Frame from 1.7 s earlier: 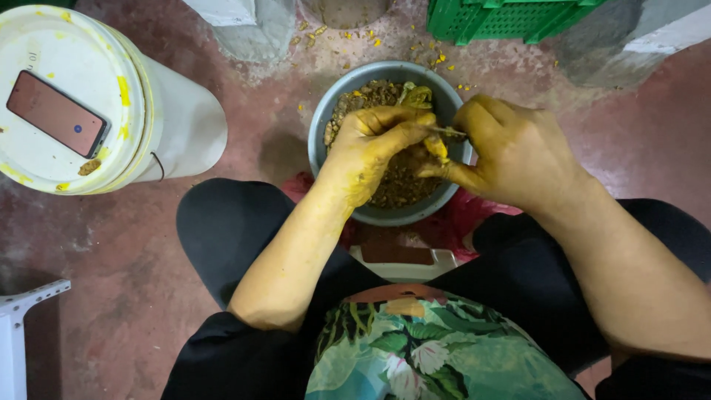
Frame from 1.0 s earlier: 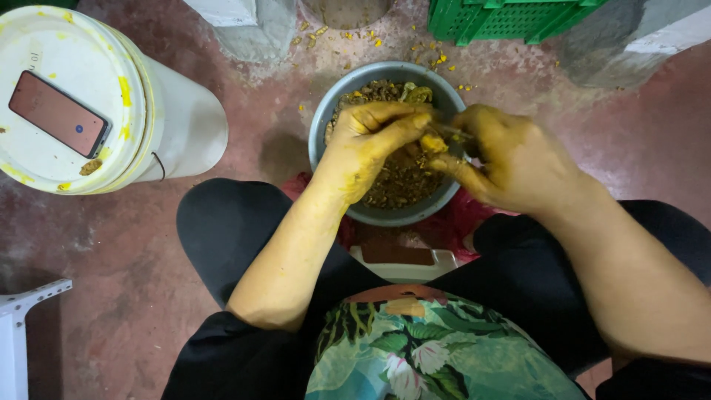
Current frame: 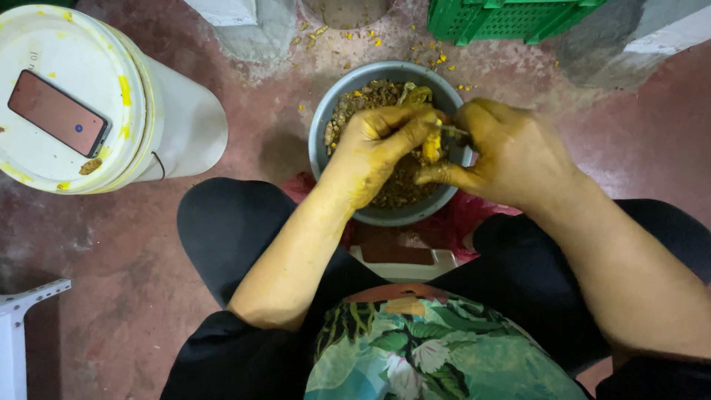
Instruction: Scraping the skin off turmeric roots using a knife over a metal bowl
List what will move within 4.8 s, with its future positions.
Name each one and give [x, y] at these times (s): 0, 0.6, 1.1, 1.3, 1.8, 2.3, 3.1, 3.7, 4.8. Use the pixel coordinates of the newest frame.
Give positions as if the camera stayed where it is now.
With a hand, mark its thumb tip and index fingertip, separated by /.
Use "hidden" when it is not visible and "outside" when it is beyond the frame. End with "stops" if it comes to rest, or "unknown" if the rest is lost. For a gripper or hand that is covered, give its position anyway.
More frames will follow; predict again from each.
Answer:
small kitchen knife: [455, 131] [450, 135] [450, 147] [442, 150] [454, 132] [454, 141] [455, 122] [462, 129] [464, 127]
short yellow turmeric piece: [432, 143] [430, 138] [429, 133] [431, 132] [436, 142] [437, 131] [431, 112] [441, 136] [438, 129]
left hand: [429, 125]/[443, 117] [425, 115]/[434, 135] [422, 112]/[431, 138] [420, 111]/[435, 115] [430, 126]/[442, 107] [425, 121]/[442, 109] [428, 114]/[437, 98] [432, 120]/[436, 108] [427, 114]/[426, 105]
right hand: [430, 168]/[456, 123] [423, 171]/[454, 128] [423, 169]/[456, 144] [425, 165]/[462, 151] [435, 169]/[459, 128] [431, 163]/[466, 138] [435, 147]/[463, 160] [432, 161]/[470, 128] [427, 166]/[472, 124]

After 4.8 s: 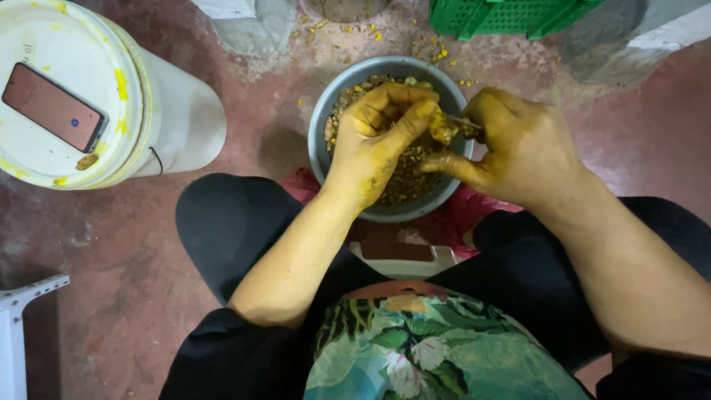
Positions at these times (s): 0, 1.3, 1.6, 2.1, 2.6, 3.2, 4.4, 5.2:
small kitchen knife: [467, 124] [456, 148] [466, 136] [462, 144] [453, 148] [461, 136] [464, 141] [463, 150]
short yellow turmeric piece: [441, 127] [440, 127] [444, 129] [440, 131] [437, 132] [442, 146] [444, 144] [439, 135]
left hand: [430, 111]/[429, 101] [429, 113]/[437, 104] [427, 112]/[438, 104] [434, 112]/[432, 107] [430, 112]/[435, 112] [438, 121]/[443, 111] [438, 119]/[445, 108] [435, 110]/[436, 117]
right hand: [429, 163]/[475, 122] [435, 160]/[464, 139] [433, 166]/[469, 138] [433, 160]/[462, 140] [431, 171]/[464, 139] [441, 152]/[463, 133] [439, 161]/[464, 137] [432, 164]/[467, 138]

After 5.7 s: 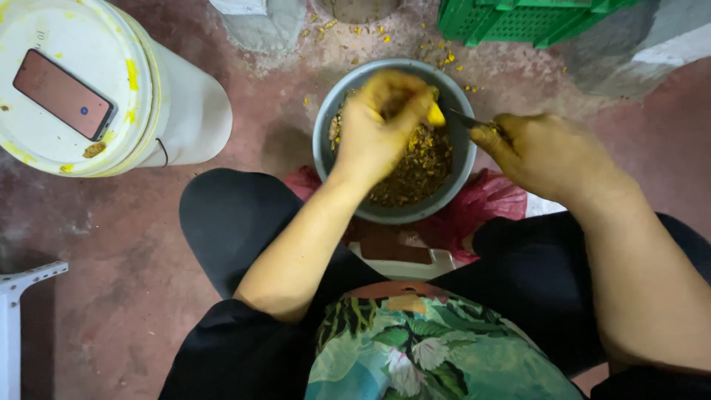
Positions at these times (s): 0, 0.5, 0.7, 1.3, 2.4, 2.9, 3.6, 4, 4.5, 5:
small kitchen knife: [467, 120] [467, 139] [465, 142] [475, 125] [479, 146] [480, 148] [470, 114] [457, 126] [429, 112] [424, 156]
long brown turmeric root: hidden hidden hidden hidden hidden hidden [410, 153] [426, 152] [408, 128] [409, 134]
left hand: [431, 99]/[422, 90] outside [439, 87]/[435, 90] [484, 128]/[481, 97] [417, 157]/[417, 161] [361, 138]/[362, 117] [428, 121]/[443, 112] [440, 132]/[437, 114] [363, 77]/[435, 85] [356, 91]/[439, 107]
right hand: [474, 134]/[502, 145] [468, 166]/[497, 152] [476, 162]/[491, 161] [470, 155]/[485, 107] [506, 177]/[483, 144] [508, 177]/[485, 147] [481, 135]/[493, 131] [472, 156]/[471, 131] [455, 155]/[435, 105] [441, 189]/[421, 159]

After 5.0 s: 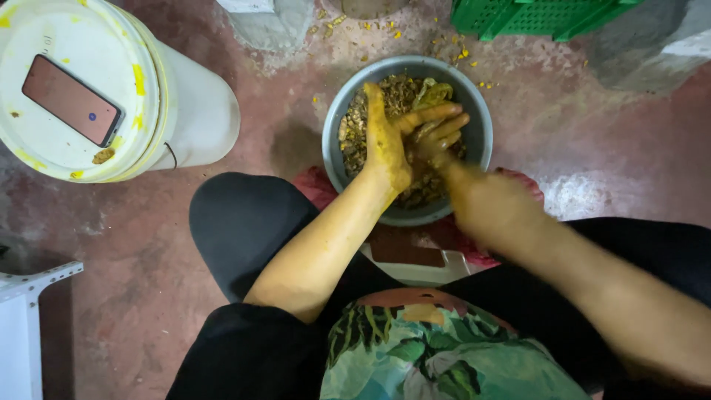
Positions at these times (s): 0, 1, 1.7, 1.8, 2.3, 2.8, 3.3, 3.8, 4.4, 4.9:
small kitchen knife: [439, 159] [426, 160] [498, 107] [494, 104] [540, 64] [464, 121] [486, 106] [470, 113] [516, 88] [467, 122]
long brown turmeric root: [423, 136] [418, 129] [460, 133] [462, 136] [456, 107] [466, 112] [470, 116] [478, 102] [483, 97] [476, 96]
left hand: [368, 92]/[454, 107] [358, 80]/[451, 103] [458, 161]/[471, 81] [465, 165]/[473, 81] [453, 141]/[457, 82] [450, 157]/[454, 117] [458, 151]/[472, 98] [444, 157]/[463, 116] [470, 136]/[471, 99] [460, 134]/[466, 137]
right hand: [456, 193]/[436, 162] [456, 205]/[423, 150] [474, 124]/[489, 107] [477, 127]/[482, 124] [526, 97]/[539, 63] [456, 144]/[482, 135] [452, 131]/[497, 124] [453, 134]/[475, 119] [477, 115]/[499, 103] [460, 141]/[494, 135]

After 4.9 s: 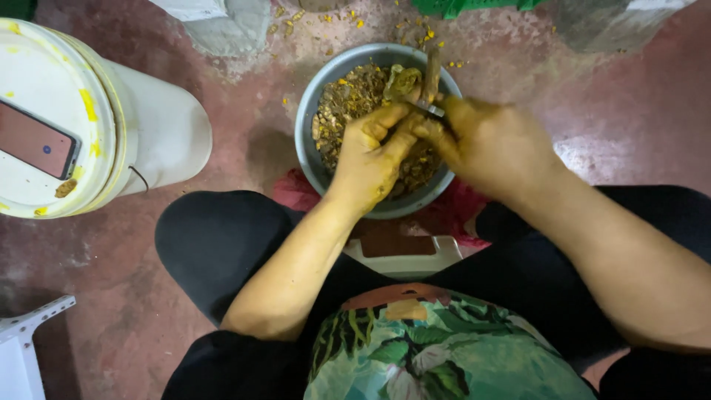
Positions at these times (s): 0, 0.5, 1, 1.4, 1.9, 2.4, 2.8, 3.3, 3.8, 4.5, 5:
small kitchen knife: [429, 110] [456, 62] [423, 113] [430, 107] [429, 111] [423, 123] [425, 108] [432, 89] [438, 86] [414, 124] [421, 99]
long brown turmeric root: [431, 82] [438, 93] [428, 90] [434, 87] [436, 87] [432, 95] [432, 92] [433, 104] [430, 106] stops
left hand: [421, 124]/[427, 126] [425, 125]/[428, 90] [401, 133]/[423, 100] [405, 127]/[410, 105] [421, 127]/[434, 112] [405, 135]/[418, 92] [417, 126]/[420, 141] [415, 131]/[424, 94] [424, 129]/[433, 117] [412, 138]/[422, 128] [421, 132]/[415, 105]
right hand: [423, 130]/[458, 119] [429, 112]/[473, 97] [415, 139]/[448, 127] [418, 128]/[454, 139] [440, 126]/[455, 48] [439, 141]/[454, 58] [442, 126]/[450, 56] [451, 118]/[445, 60] [453, 113]/[446, 60] [432, 145]/[455, 47] [437, 119]/[440, 52]

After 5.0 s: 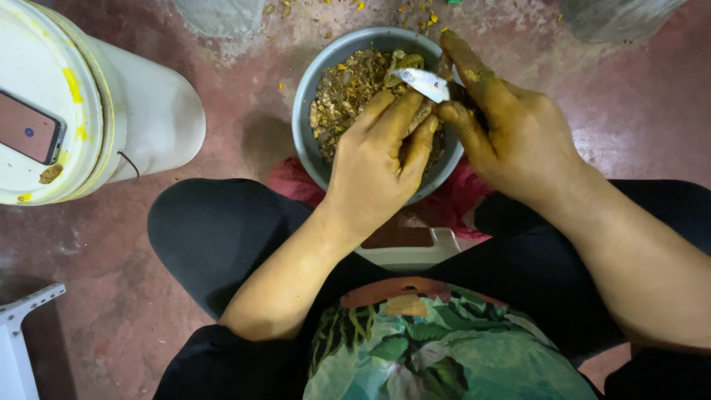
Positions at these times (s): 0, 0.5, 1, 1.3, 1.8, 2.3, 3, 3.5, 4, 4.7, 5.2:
small kitchen knife: [430, 86] [440, 66] [456, 51] [428, 99] [425, 99] [454, 65] [438, 69] [454, 48] [452, 62] [432, 72] [445, 71]
long brown turmeric root: [437, 89] [434, 100] [439, 88] [433, 79] [434, 75] [429, 93] [426, 99] [438, 104] [438, 106] [438, 79] [440, 77]
left hand: [431, 120]/[424, 92] [432, 123]/[427, 85] [428, 119]/[430, 81] [413, 110]/[403, 121] [417, 114]/[430, 100] [417, 123]/[418, 78] [420, 122]/[418, 81] [429, 128]/[433, 90] [426, 117]/[441, 92] [423, 115]/[426, 86] [427, 116]/[423, 76]
right hand: [446, 107]/[452, 36] [454, 94]/[450, 46] [474, 80]/[455, 78] [441, 120]/[479, 23] [442, 123]/[472, 39] [459, 80]/outside [456, 89]/[470, 13] [461, 75]/[477, 50] [459, 89]/[464, 37] [444, 97]/[471, 24] [455, 98]/[472, 18]

